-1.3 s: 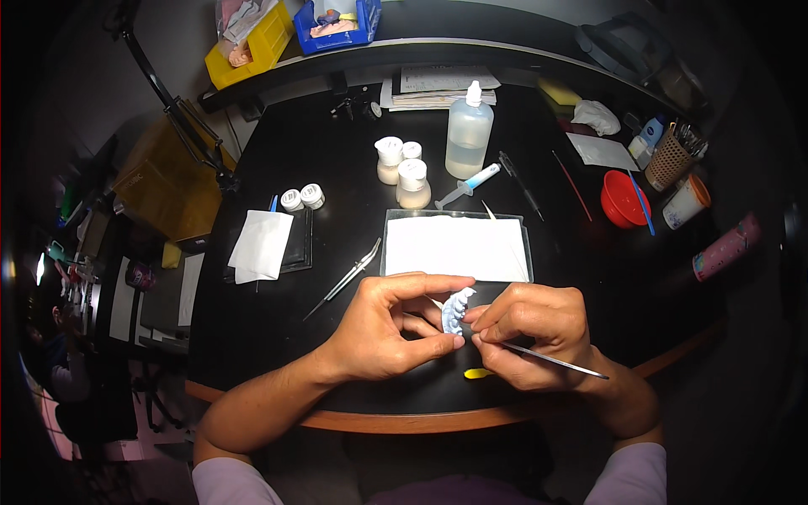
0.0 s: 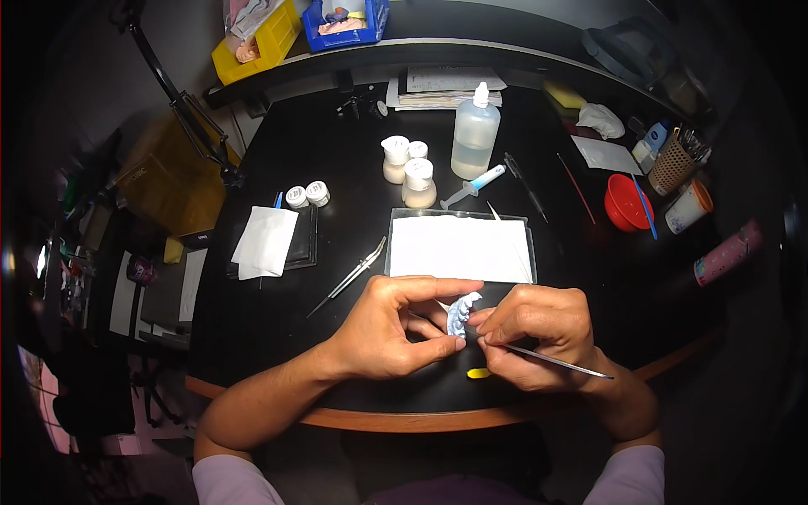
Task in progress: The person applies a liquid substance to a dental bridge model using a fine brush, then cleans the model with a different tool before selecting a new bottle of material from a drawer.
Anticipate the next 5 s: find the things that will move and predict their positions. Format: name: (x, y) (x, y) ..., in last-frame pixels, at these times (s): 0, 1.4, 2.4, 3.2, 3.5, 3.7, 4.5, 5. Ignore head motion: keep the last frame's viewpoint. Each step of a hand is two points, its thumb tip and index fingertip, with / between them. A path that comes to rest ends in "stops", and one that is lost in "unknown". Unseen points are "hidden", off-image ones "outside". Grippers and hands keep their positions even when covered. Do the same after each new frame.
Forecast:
metal scalpel: (545, 359) (550, 341) (542, 357) (550, 353) (548, 351) (549, 352) (549, 357) (546, 361)
left hand: (453, 343)/(479, 288) (462, 336)/(465, 272) (461, 337)/(461, 280) (458, 340)/(470, 276) stops
right hand: (488, 345)/(492, 342) (490, 329)/(501, 327) (486, 336)/(494, 335) (494, 331)/(505, 333) (492, 331)/(504, 333) stops

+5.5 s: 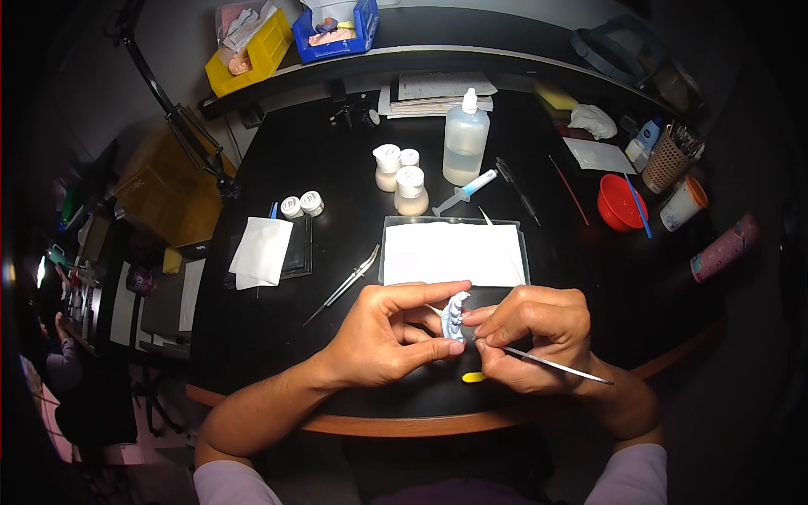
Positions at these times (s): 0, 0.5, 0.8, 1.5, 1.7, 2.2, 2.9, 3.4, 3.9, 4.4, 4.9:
pale blue dental model: (453, 316) (451, 315) (453, 316) (460, 262) (465, 246) (483, 253) (439, 312) (442, 313) (443, 307) (445, 333) (451, 335)
metal scalpel: (543, 361) (538, 361) (547, 354) (521, 378) (519, 373) (516, 360) (511, 342) (524, 332) (487, 365) (493, 360) (493, 344)
yellow toothbrush: (481, 376) (481, 376) (481, 376) (470, 391) (471, 381) (493, 362) (467, 323) (478, 315) (479, 357) stops
left hand: (454, 345)/(468, 285) (453, 345)/(467, 286) (455, 343)/(466, 281) (469, 289)/(478, 248) (479, 275)/(484, 244) (500, 293)/(496, 258) (436, 318)/(422, 316) (452, 322)/(429, 312) (449, 322)/(429, 306) (458, 346)/(452, 318) (452, 340)/(448, 320)
right hand: (482, 341)/(497, 344) (479, 341)/(493, 344) (498, 342)/(513, 344) (512, 366)/(503, 359) (513, 369)/(516, 354) (510, 351)/(521, 340) (482, 332)/(496, 331) (488, 331)/(502, 328) (495, 362)/(500, 351) (503, 362)/(494, 342) (500, 337)/(496, 322)

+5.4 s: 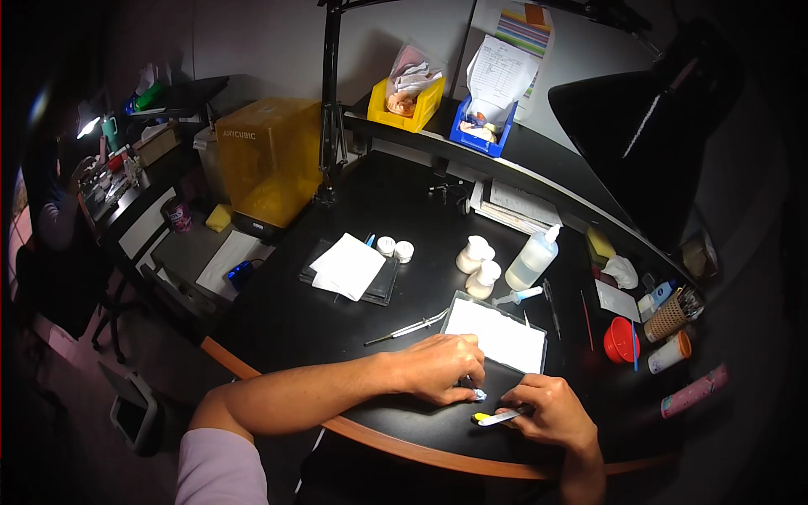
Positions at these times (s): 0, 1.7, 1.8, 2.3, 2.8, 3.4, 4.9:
yellow toothbrush: (489, 418) (518, 420) stops
grey drawer of small bottles: (170, 290) (190, 298) (193, 297) (200, 327) (186, 350) (181, 360) (184, 364)
left hand: (472, 398)/(473, 387) (244, 319)/(218, 321) (242, 323)/(214, 322) (221, 367)/(191, 360) (198, 411)/(171, 400) (189, 433)/(163, 419) (183, 441)/(159, 433)
right hand: (507, 412)/(509, 401) (527, 448)/(529, 446) (530, 447)/(532, 446) (533, 428)/(541, 429) (526, 425)/(535, 425) (521, 427)/(526, 426) (522, 430)/(526, 430)

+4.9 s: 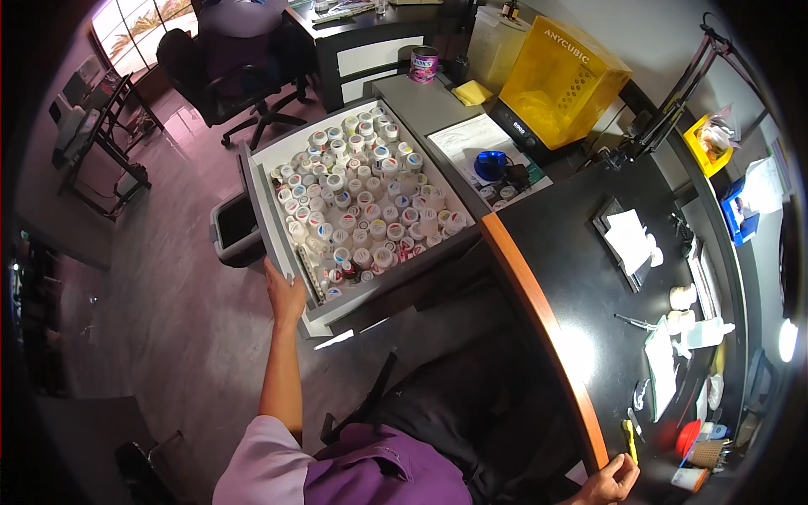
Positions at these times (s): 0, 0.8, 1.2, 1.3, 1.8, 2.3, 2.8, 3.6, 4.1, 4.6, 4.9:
left hand: (295, 277)/(268, 256) (297, 276)/(269, 255) (298, 276)/(269, 256) (298, 276)/(268, 257) (298, 276)/(266, 256) (306, 278)/(288, 256) (308, 278)/(295, 261) stops

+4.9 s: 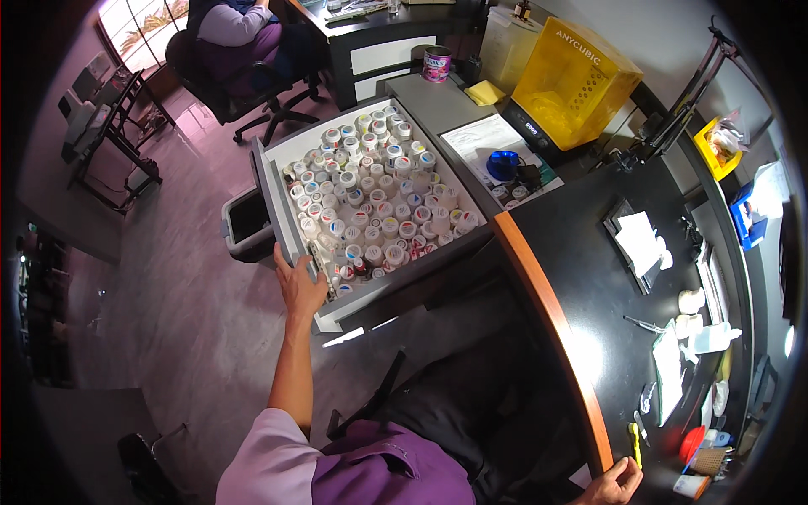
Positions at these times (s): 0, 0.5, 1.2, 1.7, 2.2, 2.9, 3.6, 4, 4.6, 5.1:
left hand: (318, 274)/(307, 259) (318, 275)/(307, 259) (317, 275)/(307, 259) (317, 275)/(307, 259) (319, 275)/(309, 260) (318, 275)/(307, 259) (320, 275)/(308, 260) (336, 243)/(327, 220) (362, 187)/(367, 176) (354, 174)/(357, 163)
right hand: (630, 454)/(631, 455) (629, 454)/(631, 456) (629, 454)/(631, 455) (630, 453)/(631, 455) (630, 453)/(631, 455) (630, 452)/(632, 453) (630, 452)/(631, 454) (630, 453)/(632, 453) (625, 458)/(626, 456) (618, 468)/(619, 465)

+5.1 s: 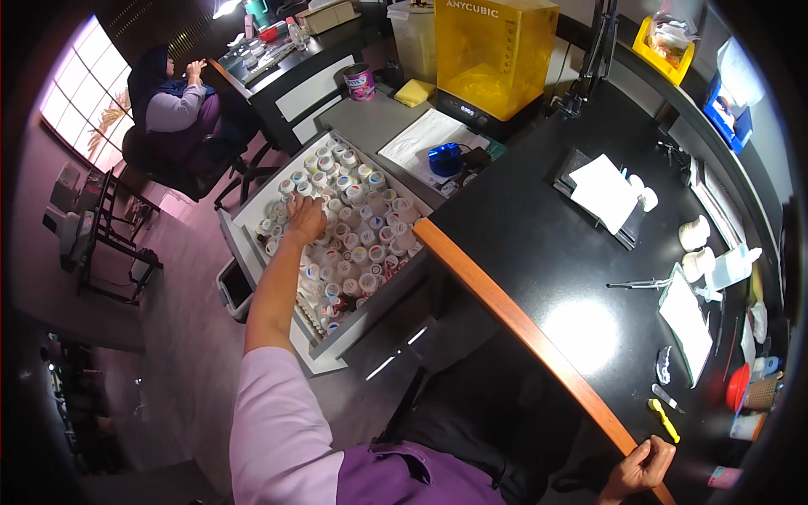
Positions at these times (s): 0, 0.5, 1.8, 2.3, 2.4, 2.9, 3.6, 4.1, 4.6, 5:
small white-capped powder bottle: hidden (375, 212) (599, 287) stops
left hand: (318, 214)/(319, 203) (373, 192)/(365, 192) (582, 302)/(576, 262) (580, 300)/(575, 263) (580, 300)/(575, 263) (580, 301)/(574, 268) (580, 301)/(571, 275) (578, 301)/(570, 276) (582, 304)/(573, 278) (584, 307)/(576, 281)

